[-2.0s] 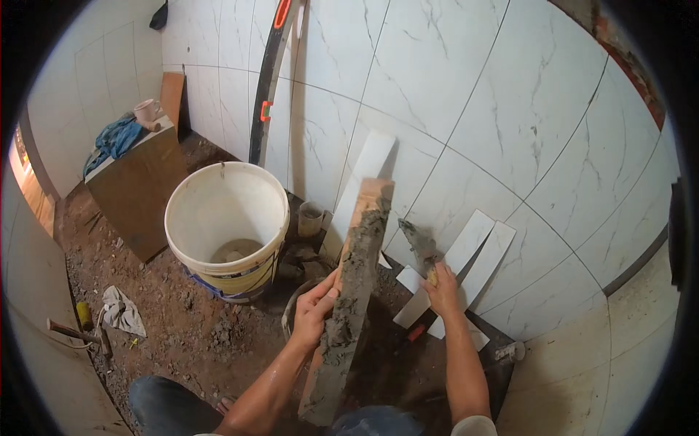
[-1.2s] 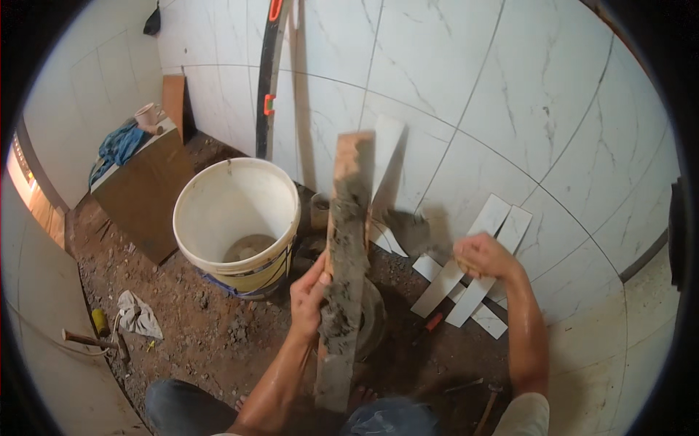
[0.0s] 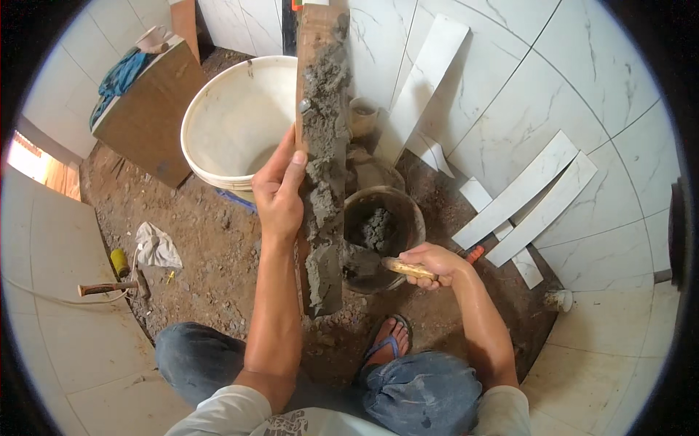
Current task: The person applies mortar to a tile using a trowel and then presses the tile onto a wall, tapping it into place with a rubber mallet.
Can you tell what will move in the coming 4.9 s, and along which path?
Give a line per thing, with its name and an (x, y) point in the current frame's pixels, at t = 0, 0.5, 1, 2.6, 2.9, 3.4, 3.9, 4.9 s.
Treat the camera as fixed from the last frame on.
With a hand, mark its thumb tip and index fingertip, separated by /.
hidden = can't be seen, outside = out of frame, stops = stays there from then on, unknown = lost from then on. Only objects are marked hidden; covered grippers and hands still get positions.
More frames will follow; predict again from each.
narrow white tile strip with mortar on its back: (323, 158) (367, 177) (398, 201) (420, 86) (455, 105) (521, 97) (467, 114) (44, 230)
wooden-handled trowel: (380, 264) (482, 88) (453, 113) (396, 268) stops
left hand: (300, 153)/(294, 129) (345, 172)/(340, 145) (383, 192)/(380, 160) outside outside (488, 29)/(457, 2) (408, 15)/outside (26, 261)/(17, 244)
right hand: (402, 256)/(404, 273) (483, 156)/(477, 133) (448, 156)/(466, 136) (448, 266)/(453, 267) (550, 230)/(546, 243) (465, 411)/(473, 413) (471, 374)/(475, 374) (218, 51)/(226, 45)

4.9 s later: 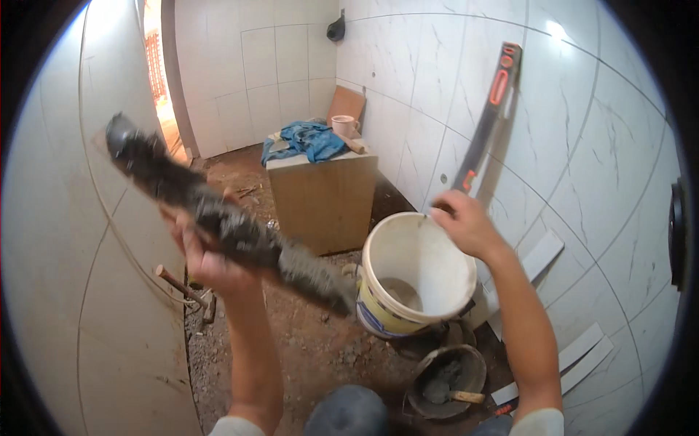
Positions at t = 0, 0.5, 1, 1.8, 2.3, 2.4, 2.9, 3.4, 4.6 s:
narrow white tile strip with mortar on its back: (224, 223) (206, 259) (207, 268) (319, 248) hidden hidden hidden hidden hidden
rubber mallet with wooden handle: (348, 141) (346, 134) (327, 128) (633, 201) hidden hidden hidden hidden hidden
left hand: (179, 222)/(172, 193) (196, 272)/(188, 257) (204, 285)/(196, 272) (215, 259)/(232, 180) unknown
right hand: (436, 212)/(438, 207) (362, 144)/(369, 144) (342, 138)/(347, 124) (590, 269)/(589, 283) unknown

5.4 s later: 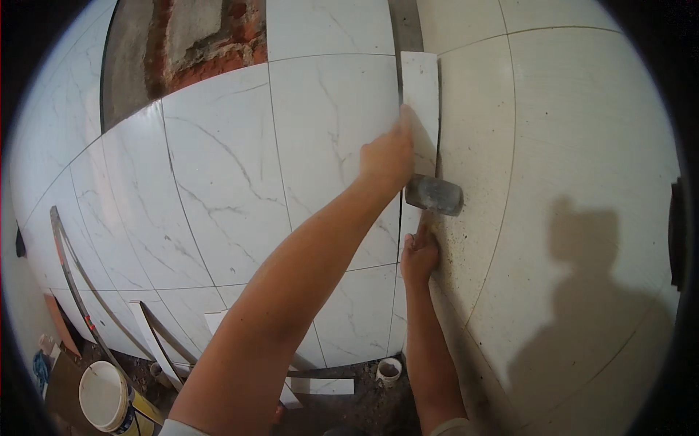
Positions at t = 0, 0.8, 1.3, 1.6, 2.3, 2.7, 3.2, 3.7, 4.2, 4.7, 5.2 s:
narrow white tile strip with mortar on its back: (419, 147) (418, 154) (417, 161) (418, 162) (420, 167) (417, 175) (417, 171) (416, 171) (417, 163) (417, 155) (417, 155)
rubber mallet with wooden handle: (430, 207) (429, 214) (433, 259) (431, 255) (421, 274) (421, 269) (420, 249) (422, 242) (427, 228) (425, 223) (427, 210)
left hand: (406, 164)/(400, 112) (401, 159)/(436, 142) (400, 158)/(433, 141) (398, 165)/(427, 142) (401, 206)/(426, 165) (400, 204)/(425, 162) (399, 202)/(422, 161) (401, 204)/(422, 161) (403, 201)/(420, 162) (397, 185)/(419, 162) (397, 118)/(411, 77)
right hand: (408, 235)/(419, 231) (400, 247)/(408, 244) (400, 275)/(411, 286) (395, 274)/(406, 283) (404, 299)/(413, 294) (401, 292)/(407, 291) (402, 281)/(407, 281) (406, 277)/(410, 280) (408, 265)/(415, 268) (410, 261)/(418, 263) (404, 247)/(415, 238)

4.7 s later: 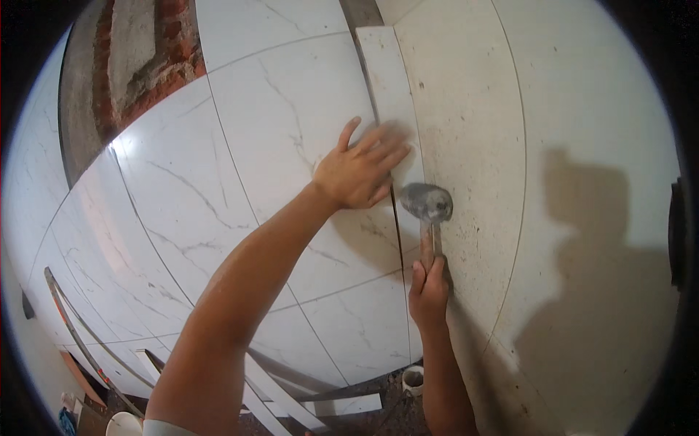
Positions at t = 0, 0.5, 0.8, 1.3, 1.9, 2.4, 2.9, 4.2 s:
rubber mallet with wooden handle: (427, 218) (427, 202) (428, 196) (449, 191) (435, 145) (442, 146) (443, 140) (438, 121)
left hand: (386, 181)/(406, 149) (368, 102)/(375, 52) (368, 98)/(372, 51) (375, 92)/(378, 50) stops
right hand: (417, 264)/(427, 264) (408, 250)/(419, 237) (410, 242)/(421, 227) (421, 239)/(425, 230) (418, 204)/(428, 192) (417, 201)/(426, 190) (412, 186)/(421, 180) (414, 178)/(427, 166)

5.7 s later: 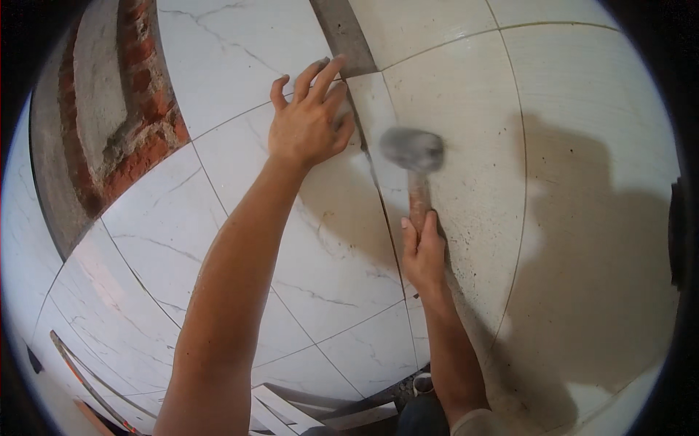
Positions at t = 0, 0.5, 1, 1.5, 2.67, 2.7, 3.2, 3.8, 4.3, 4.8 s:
rubber mallet with wooden handle: (416, 170) (425, 163) (434, 187) (437, 182) (424, 177) (431, 177) (436, 145) (406, 131) (426, 126) (420, 127)
left hand: (343, 115)/(342, 91) (344, 119)/(342, 98) (345, 114)/(341, 91) (358, 119)/(341, 92) (359, 123)/(344, 91) (359, 124)/(344, 93) (359, 119)/(345, 90) (357, 124)/(344, 94) (351, 120)/(345, 95) (333, 121)/(346, 101)
right hand: (404, 222)/(418, 221) (403, 221)/(418, 220) (404, 230)/(420, 226) (405, 228)/(421, 226) (410, 231)/(421, 225) (410, 233)/(422, 226) (408, 202)/(422, 206) (397, 197)/(414, 199) (417, 210)/(435, 186) (407, 198)/(433, 164)

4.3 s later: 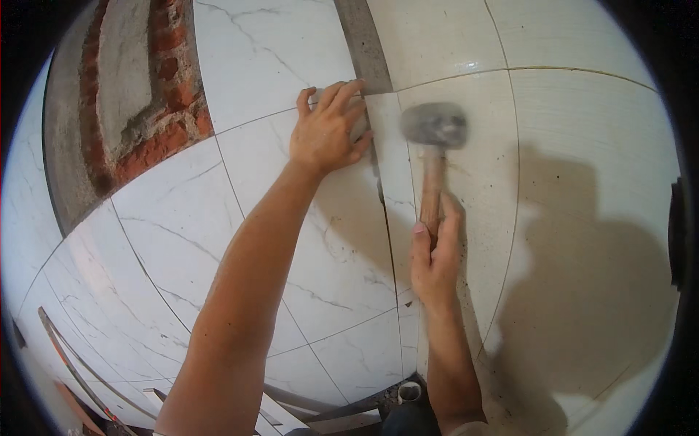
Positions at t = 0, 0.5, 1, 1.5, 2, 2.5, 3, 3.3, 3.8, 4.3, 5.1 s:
rubber mallet with wooden handle: (434, 146) (429, 147) (410, 144) (411, 135) (413, 131) (415, 144) (435, 197) (424, 243) (435, 313) (419, 325) (425, 326)
left hand: (366, 133)/(363, 110) (349, 132)/(363, 116) (350, 131)/(364, 114) (352, 129)/(363, 114) (350, 128)/(363, 113) (352, 130)/(362, 117) (365, 131)/(362, 116) (363, 128)/(359, 110) (360, 126)/(359, 109) (357, 115)/(354, 94) (369, 248)/(388, 232)
right hand: (419, 221)/(436, 201) (411, 209)/(437, 181) (409, 208)/(429, 177) (404, 201)/(423, 169) (406, 205)/(423, 172) (407, 216)/(423, 186) (412, 259)/(433, 232) (418, 298)/(432, 277) (423, 358)/(436, 338) (411, 365)/(422, 347) (415, 357)/(427, 343)

